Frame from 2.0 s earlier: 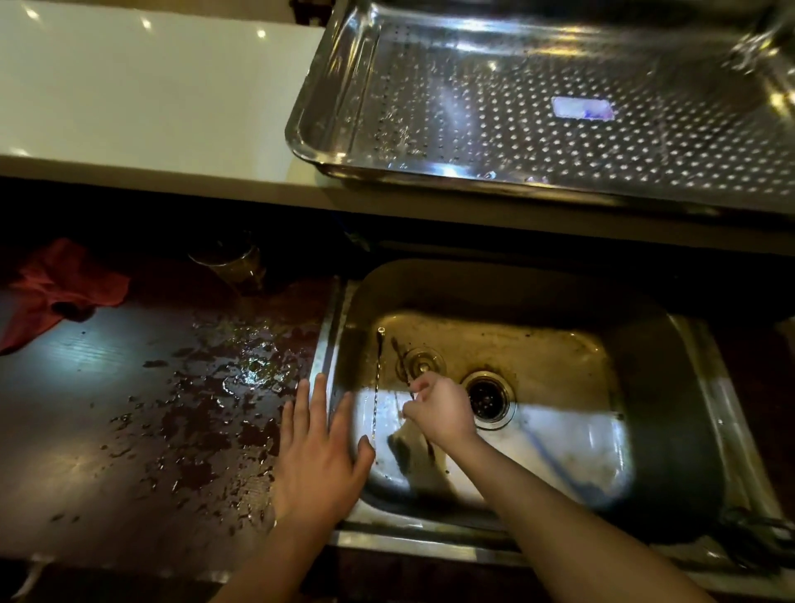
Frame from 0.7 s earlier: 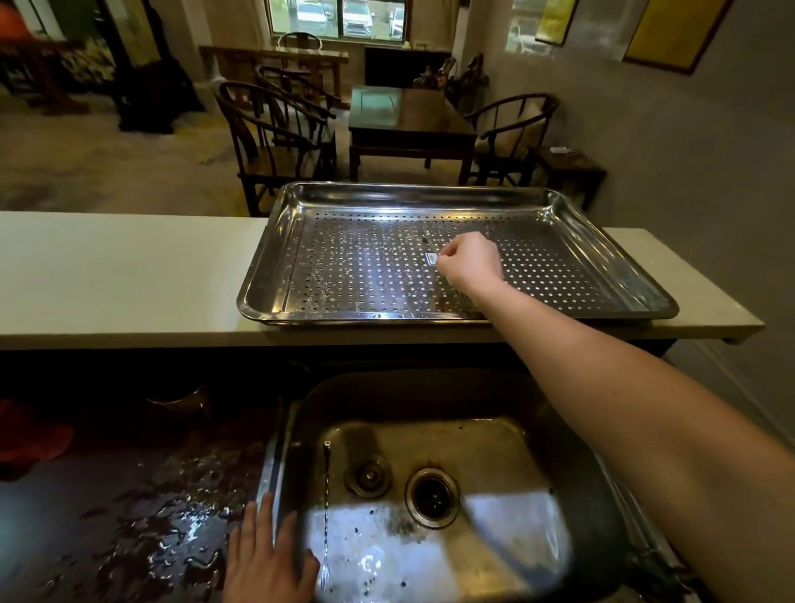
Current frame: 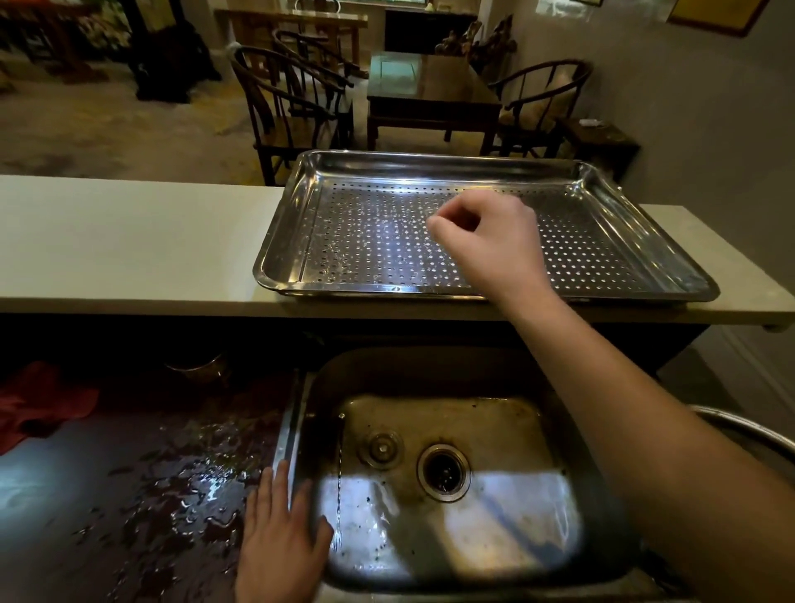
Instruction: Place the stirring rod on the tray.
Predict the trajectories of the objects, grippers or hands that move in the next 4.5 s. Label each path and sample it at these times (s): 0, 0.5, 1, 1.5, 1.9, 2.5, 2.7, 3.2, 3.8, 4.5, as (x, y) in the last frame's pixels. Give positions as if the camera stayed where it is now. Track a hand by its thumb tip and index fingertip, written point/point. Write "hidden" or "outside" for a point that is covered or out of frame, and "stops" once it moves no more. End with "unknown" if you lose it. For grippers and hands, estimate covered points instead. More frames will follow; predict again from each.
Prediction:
twisted metal stirring rod: (339, 479) (339, 479) (339, 479) (342, 481) (367, 466) (413, 402) (431, 340) (442, 229) (415, 242) (419, 223)
left hand: (326, 521)/(310, 484) (326, 514)/(304, 470) (325, 518)/(301, 471) (325, 520)/(301, 473) (326, 520)/(299, 476) (327, 517)/(302, 469) (325, 518)/(302, 471) (324, 517)/(304, 465) (321, 533)/(307, 500) (370, 289)/(371, 273)
right hand: (436, 217)/(433, 224) (363, 435)/(366, 438) (333, 487)/(346, 492) (333, 489)/(343, 494) (367, 487)/(369, 474) (423, 432)/(413, 418) (440, 367)/(434, 355) (445, 233)/(445, 232) (426, 241)/(431, 244) (531, 210)/(533, 215)

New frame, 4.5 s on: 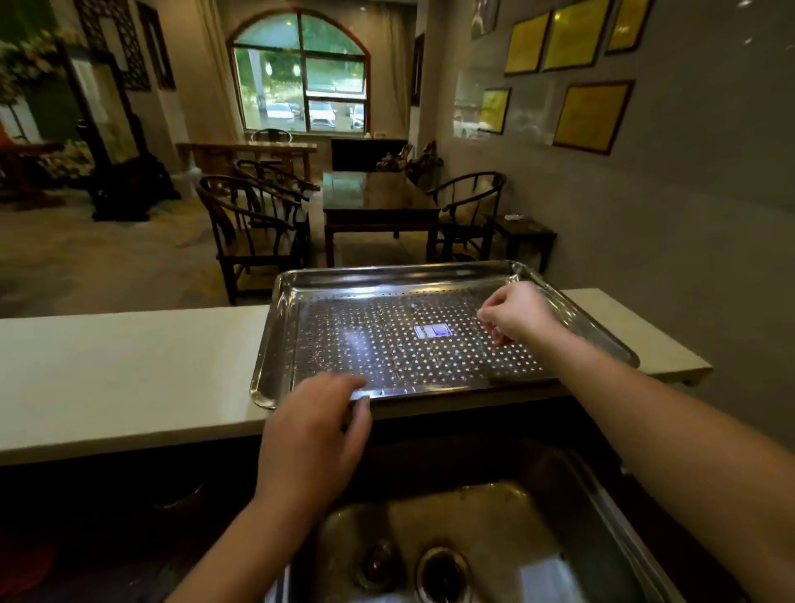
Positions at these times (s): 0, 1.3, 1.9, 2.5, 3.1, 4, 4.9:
twisted metal stirring rod: (478, 334) (478, 334) (483, 338) (452, 342) stops
left hand: (366, 401)/(365, 387) (385, 347)/(394, 348) (397, 348)/(393, 351) (393, 352)/(396, 355) stops
right hand: (482, 313)/(484, 316) (434, 343)/(434, 345) (495, 336)/(492, 338) (456, 342)/(461, 345) (456, 342)/(462, 345) (467, 344)/(462, 347) (469, 348)/(464, 351)

